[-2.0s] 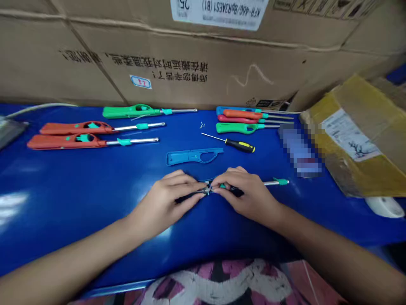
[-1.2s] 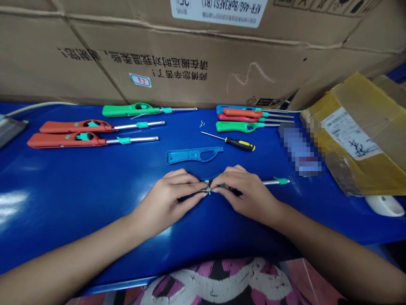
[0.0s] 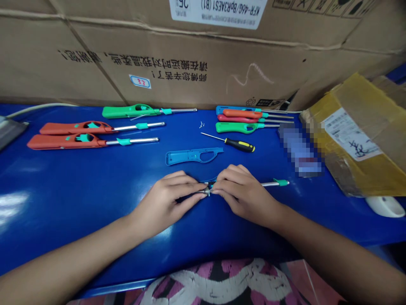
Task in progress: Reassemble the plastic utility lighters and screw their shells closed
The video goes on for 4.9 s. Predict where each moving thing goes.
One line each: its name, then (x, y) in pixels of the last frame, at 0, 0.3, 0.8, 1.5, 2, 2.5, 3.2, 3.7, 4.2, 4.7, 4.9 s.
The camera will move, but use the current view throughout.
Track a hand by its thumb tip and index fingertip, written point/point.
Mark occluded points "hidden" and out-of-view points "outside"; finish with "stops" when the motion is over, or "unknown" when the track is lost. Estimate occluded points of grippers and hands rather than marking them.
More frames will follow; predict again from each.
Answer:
left hand: (204, 197)/(212, 189) (203, 196)/(211, 187) (202, 196)/(209, 187) (203, 194)/(208, 186) (203, 193)/(209, 187) (201, 190)/(206, 186) (193, 182)/(201, 178) (198, 187)/(207, 181) (193, 189)/(211, 188) (202, 210)/(215, 191) (208, 234)/(215, 194)
right hand: (216, 189)/(214, 194) (214, 190)/(212, 193) (214, 187)/(212, 192) (214, 187)/(213, 192) (215, 189)/(213, 188) (212, 187)/(209, 188) (212, 191)/(207, 184) (215, 183)/(213, 181) (219, 177)/(216, 176) (240, 179)/(236, 175) (239, 180)/(238, 179)

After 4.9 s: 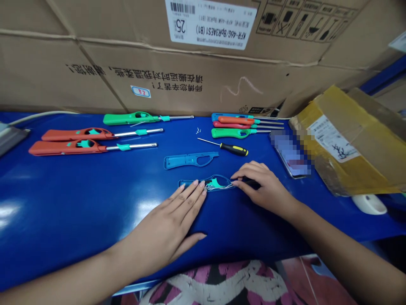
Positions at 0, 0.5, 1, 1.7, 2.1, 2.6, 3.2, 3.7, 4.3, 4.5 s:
blue plastic shell half: (190, 160) (194, 159) (197, 146) (202, 180) (202, 181) (202, 180) (203, 180) (205, 185) stops
left hand: (205, 234)/(211, 196) (181, 165)/(182, 153) (182, 161)/(181, 161) (190, 192)/(195, 175) (191, 191)/(196, 176) (191, 191)/(197, 175) (190, 191)/(197, 173) (195, 197)/(203, 185) (194, 174)/(199, 173) (201, 187)/(207, 178)
right hand: (234, 182)/(233, 181) (232, 187)/(233, 182) (234, 164)/(233, 148) (227, 183)/(224, 180) (229, 184)/(226, 181) (230, 184)/(227, 182) (227, 185)/(228, 181) (224, 187)/(219, 180) (217, 196)/(212, 175) (219, 191)/(213, 181)

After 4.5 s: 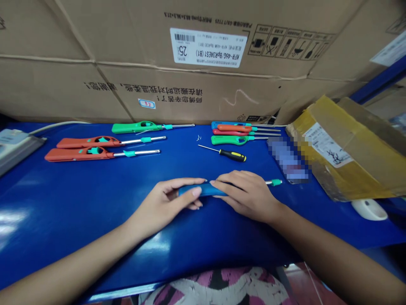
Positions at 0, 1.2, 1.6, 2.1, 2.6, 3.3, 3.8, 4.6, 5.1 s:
blue utility lighter body with metal nozzle: (212, 190) (212, 181) (213, 177) (217, 183) (216, 191) (214, 197) (212, 196) (214, 191) (214, 188)
blue plastic shell half: (204, 191) (202, 180) (203, 177) (207, 184) (207, 193) (206, 200) (202, 197) (205, 194) (205, 192)
black and yellow screwdriver: (226, 153) (226, 153) (226, 153) (226, 153) (226, 153) (226, 153) (226, 153) (224, 152) (249, 142)
small silver screw: (199, 139) (199, 139) (199, 139) (199, 139) (199, 139) (199, 139) (199, 139) (199, 139) (196, 147)
left hand: (200, 191)/(206, 183) (191, 182)/(194, 178) (183, 165)/(195, 169) (194, 185)/(195, 172) (203, 188)/(202, 193) (199, 200)/(202, 195) (188, 202)/(196, 188) (191, 201)/(197, 187) (191, 191)/(192, 172)
right hand: (218, 195)/(212, 185) (224, 184)/(225, 181) (223, 181)/(223, 177) (219, 194)/(219, 179) (212, 199)/(209, 185) (212, 185)/(210, 179) (229, 158)/(226, 154) (226, 156)/(223, 151) (254, 142)/(256, 134)

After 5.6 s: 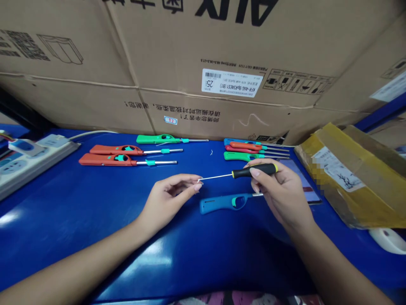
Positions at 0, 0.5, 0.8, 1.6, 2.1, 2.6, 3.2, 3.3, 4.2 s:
blue utility lighter body with metal nozzle: (231, 202) (231, 202) (231, 202) (224, 203) stops
black and yellow screwdriver: (244, 173) (244, 175) (244, 177) (242, 191) (243, 188) (243, 190) (242, 190) (241, 191) (239, 193)
small silver screw: (199, 180) (201, 186) (203, 189) (204, 201) (205, 199) (208, 200) (208, 200) (208, 200) (205, 207)
left hand: (202, 188)/(201, 179) (203, 190)/(203, 188) (203, 190)/(203, 193) (204, 202)/(207, 203) (208, 209)/(211, 198) (207, 203)/(211, 203) (206, 204)/(209, 203) (206, 204)/(209, 203) (210, 214)/(213, 202)
right hand: (250, 168)/(250, 164) (250, 171)/(249, 167) (250, 172)/(249, 169) (241, 196)/(240, 185) (247, 185)/(246, 180) (245, 189)/(245, 182) (244, 193)/(244, 182) (243, 195)/(243, 181) (237, 197)/(237, 182)

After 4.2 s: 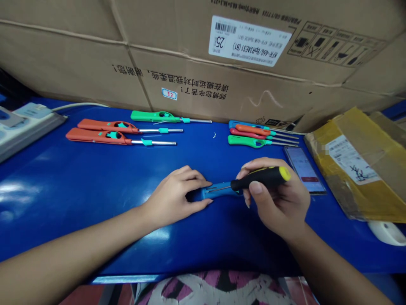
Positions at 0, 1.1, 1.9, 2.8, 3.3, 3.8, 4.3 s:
blue utility lighter body with metal nozzle: (225, 190) (222, 191) (212, 195) (225, 192) (215, 194) (224, 193) (216, 194)
blue plastic shell half: (219, 193) (218, 195) (210, 197) (219, 195) (214, 196) (219, 196) (214, 196)
black and yellow screwdriver: (249, 180) (245, 184) (224, 187) (230, 179) (230, 187) (231, 180) (231, 190)
right hand: (245, 185)/(247, 167) (236, 191)/(238, 172) (219, 196)/(202, 167) (231, 188)/(216, 146) (222, 208)/(215, 160) (228, 192)/(216, 149) (219, 202)/(220, 172)

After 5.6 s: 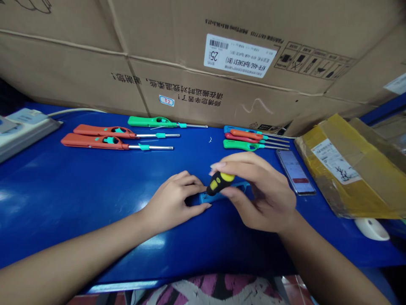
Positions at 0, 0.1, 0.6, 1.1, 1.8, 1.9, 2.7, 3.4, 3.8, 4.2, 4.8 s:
blue utility lighter body with metal nozzle: (222, 193) (222, 194) (225, 196) (209, 197) (209, 197) (210, 197) (219, 197) (223, 194) (205, 198) (205, 197) (211, 198)
blue plastic shell half: (216, 197) (209, 200) (217, 199) (208, 200) (205, 200) (208, 199) (215, 199) (216, 198) (205, 200) (204, 200) (209, 200)
black and yellow screwdriver: (218, 183) (220, 185) (218, 187) (220, 186) (222, 189) (223, 189) (220, 184) (223, 183) (219, 193) (219, 191) (219, 187)
right hand: (223, 191)/(216, 173) (215, 199)/(217, 178) (218, 208)/(205, 170) (223, 195)/(210, 175) (216, 202)/(210, 171) (214, 210)/(209, 168) (225, 197)/(207, 168) (226, 197)/(211, 164) (234, 196)/(208, 184) (231, 199)/(210, 173) (225, 200)/(205, 176)

